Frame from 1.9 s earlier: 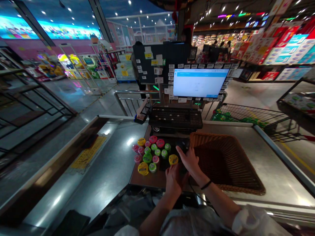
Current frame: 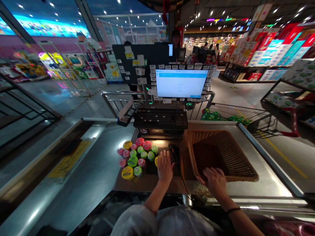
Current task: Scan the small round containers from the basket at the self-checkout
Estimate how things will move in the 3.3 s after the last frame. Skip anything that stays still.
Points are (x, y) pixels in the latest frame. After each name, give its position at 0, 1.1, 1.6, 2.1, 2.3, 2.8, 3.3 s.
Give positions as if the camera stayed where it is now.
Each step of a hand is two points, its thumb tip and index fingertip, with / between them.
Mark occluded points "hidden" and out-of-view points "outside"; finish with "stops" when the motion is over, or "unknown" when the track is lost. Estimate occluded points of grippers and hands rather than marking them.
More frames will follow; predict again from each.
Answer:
brown wicker basket: (220, 155) (214, 154) stops
yellow round tub: (157, 161) (205, 149) (208, 149) stops
small green bottle: (151, 156) hidden (170, 153) (198, 150) stops
small green bottle: (155, 150) (155, 150) (155, 150) (172, 146) (183, 144) (200, 162) (200, 162)
left hand: (173, 163)/(168, 153) (155, 157)/(153, 148) (171, 155)/(169, 149) (154, 150)/(157, 147) (178, 146)/(175, 137) (131, 143)/(124, 138) unknown
right hand: (198, 175)/(204, 177) (205, 153)/(206, 145) (191, 160)/(190, 145) (211, 150)/(213, 144) (201, 151)/(201, 140) (167, 154)/(162, 148) (145, 149)/(145, 143)

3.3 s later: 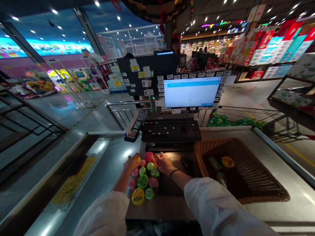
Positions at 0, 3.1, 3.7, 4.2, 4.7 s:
yellow round tub: (138, 196) (138, 196) (138, 196) (138, 200) (161, 185)
small green bottle: (150, 193) (150, 193) (150, 193) (150, 193) (180, 180)
small pink bottle: (143, 164) (168, 173) (220, 150) stops
right hand: (157, 165)/(156, 158) (173, 175)/(170, 166) (191, 187)/(190, 173) (170, 192)/(165, 183) (181, 190)/(180, 178)

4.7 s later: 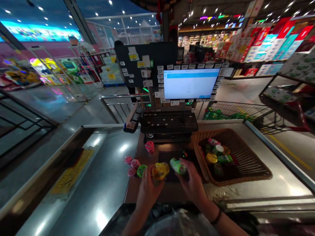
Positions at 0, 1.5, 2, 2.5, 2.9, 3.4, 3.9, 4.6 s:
yellow round tub: (160, 171) (217, 145) stops
pink round tub: (150, 147) (150, 147) (150, 147) (155, 146) (222, 159) (244, 158) hidden hidden
green round tub: (142, 171) hidden (228, 168) (234, 168) stops
bunch of small pink bottles: (132, 165) (178, 157) (215, 164) (217, 167) stops
left hand: (161, 178)/(155, 166) (185, 162)/(183, 156) (208, 156)/(204, 149) (159, 146)/(153, 140) (213, 173)/(211, 151) (187, 167)/(184, 163) (192, 161)/(185, 158) (188, 161)/(182, 162)
right hand: (180, 173)/(179, 163) (206, 178)/(212, 152) (222, 165)/(225, 151) (228, 167)/(227, 161) (225, 159)/(222, 154) (243, 154)/(243, 159) (231, 148)/(234, 152) (231, 150)/(230, 152)

